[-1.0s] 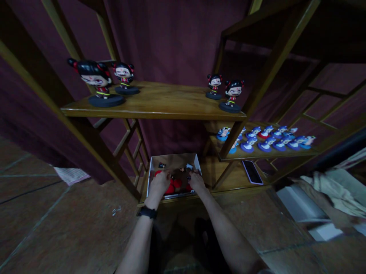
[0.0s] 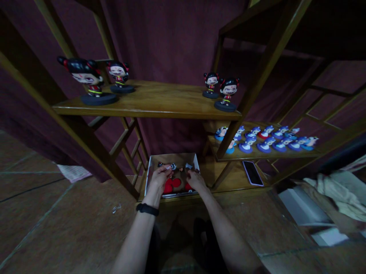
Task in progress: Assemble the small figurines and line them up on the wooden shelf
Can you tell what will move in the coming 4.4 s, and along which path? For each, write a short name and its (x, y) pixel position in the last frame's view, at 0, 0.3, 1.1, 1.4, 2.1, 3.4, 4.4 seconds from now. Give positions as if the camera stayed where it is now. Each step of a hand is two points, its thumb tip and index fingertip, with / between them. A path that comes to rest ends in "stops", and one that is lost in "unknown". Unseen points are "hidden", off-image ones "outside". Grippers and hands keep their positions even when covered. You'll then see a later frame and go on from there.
red round figurine base: (188, 186) (187, 188) (182, 173) stops
left hand: (173, 169)/(171, 167) (173, 170)/(170, 167) (177, 169)/(175, 166) (175, 167)/(170, 164) (178, 169)/(172, 166) (178, 170)/(177, 165) (179, 171)/(178, 166)
right hand: (187, 178)/(186, 175) (186, 188)/(186, 183) (183, 167)/(180, 168) (182, 169)/(180, 169) (182, 167)/(180, 168) (184, 167)/(180, 168) (185, 166)/(181, 168)

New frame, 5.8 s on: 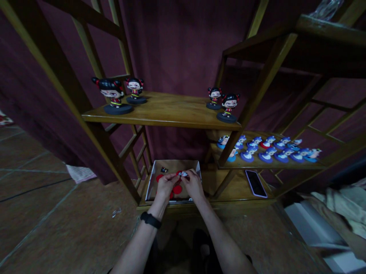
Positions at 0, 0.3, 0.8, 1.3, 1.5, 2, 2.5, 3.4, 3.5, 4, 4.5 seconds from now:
small white-haired figurine: (183, 174) (184, 175) (180, 174) (180, 182) (180, 190) (203, 245) (208, 272) (199, 246) (193, 240) (196, 243) (194, 247)
red round figurine base: (178, 174) (178, 175) (179, 178) (179, 189) (181, 200) (206, 263) outside (207, 271) (196, 263) outside (192, 272)
left hand: (181, 177)/(180, 175) (180, 178)/(179, 176) (178, 177)/(177, 175) (177, 186)/(176, 185) (179, 195)/(177, 190) (204, 260)/(199, 241) outside/(203, 259) outside/(199, 231) (202, 265)/(192, 226) (202, 269)/(193, 249) (196, 267)/(191, 251)
right hand: (182, 178)/(181, 174) (183, 178)/(182, 177) (181, 179)/(181, 171) (182, 186)/(180, 182) (185, 196)/(182, 189) (215, 262)/(209, 244) outside (224, 269)/(205, 233) (213, 267)/(198, 228) (204, 268)/(196, 235) (200, 262)/(197, 242)

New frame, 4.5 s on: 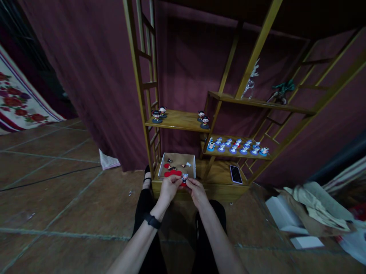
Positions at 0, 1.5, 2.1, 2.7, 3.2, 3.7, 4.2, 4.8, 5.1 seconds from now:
small white-haired figurine: (185, 177) (176, 180) (177, 180) (181, 174) (185, 172) (187, 166) (185, 168) (184, 169) (180, 168)
red round figurine base: (183, 185) (176, 186) (177, 186) (181, 181) (181, 177) (183, 171) (182, 173) stops
left hand: (185, 180)/(183, 179) (177, 183)/(174, 182) (176, 181)/(173, 181) (180, 178)/(178, 175) (185, 180)/(183, 172) (185, 175)/(185, 165) (183, 177)/(183, 167) (182, 177)/(183, 169) (180, 171)/(181, 168)

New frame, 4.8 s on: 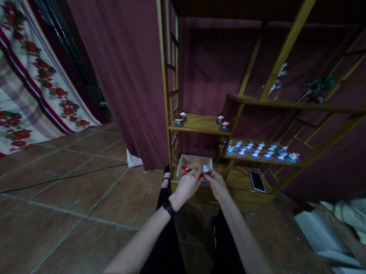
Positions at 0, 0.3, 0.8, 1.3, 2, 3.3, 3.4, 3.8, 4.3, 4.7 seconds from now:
small white-haired figurine: (205, 170) (201, 168) (202, 173) (208, 184) (211, 192) (207, 193) (207, 192) (206, 190) stops
red round figurine base: (202, 175) (202, 175) (202, 180) (207, 191) (210, 198) (208, 199) (207, 199) (207, 196) stops
left hand: (203, 178)/(204, 170) (202, 172)/(202, 169) (202, 177)/(201, 176) (206, 187)/(205, 188) (210, 194)/(209, 194) (208, 195)/(206, 193) (207, 195)/(205, 192) (205, 195)/(203, 191) (205, 195)/(204, 190) (209, 197)/(205, 189)
right hand: (205, 174)/(204, 170) (206, 171)/(203, 169) (206, 178)/(204, 176) (211, 189)/(208, 187) (213, 194)/(212, 193) (211, 195)/(209, 195) (211, 195)/(209, 194) (211, 194)/(208, 192) stops

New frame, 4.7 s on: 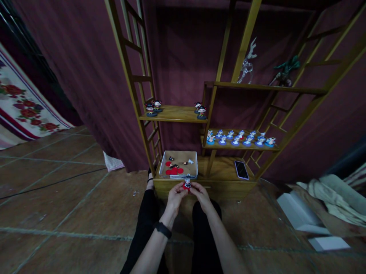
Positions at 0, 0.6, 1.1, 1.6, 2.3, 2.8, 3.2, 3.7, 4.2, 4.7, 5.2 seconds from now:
small white-haired figurine: (187, 183) (187, 183) (186, 183) (185, 184) (185, 188) (184, 194) (182, 203) (182, 208) (185, 214) (183, 220) (181, 219)
red round figurine base: (186, 188) (186, 189) (186, 189) (186, 190) (187, 192) (184, 200) (182, 208) (182, 216) (185, 211) (183, 211) (182, 212)
left hand: (189, 190)/(186, 183) (190, 191)/(186, 185) (189, 191)/(186, 185) (184, 189)/(185, 185) (188, 194)/(185, 189) (186, 203)/(185, 195) (185, 212)/(184, 204) (182, 211)/(183, 208) (184, 212)/(182, 209) (183, 215)/(182, 212) (181, 214)/(181, 211)
right hand: (191, 189)/(189, 184) (191, 190)/(189, 184) (192, 189)/(190, 184) (193, 190)/(191, 187) (192, 192)/(189, 187) (187, 202)/(184, 196) (184, 213)/(183, 205) (186, 218)/(184, 211) (190, 213)/(187, 211) (185, 215)/(185, 211) (185, 215)/(183, 209)

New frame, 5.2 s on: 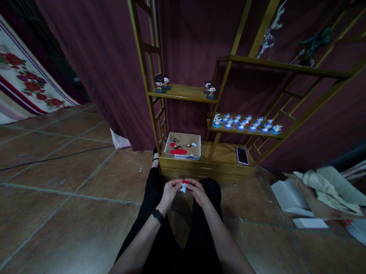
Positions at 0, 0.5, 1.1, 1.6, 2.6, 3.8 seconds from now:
red round figurine base: (185, 183) (185, 184) (185, 185) (185, 189) (183, 191) (186, 193)

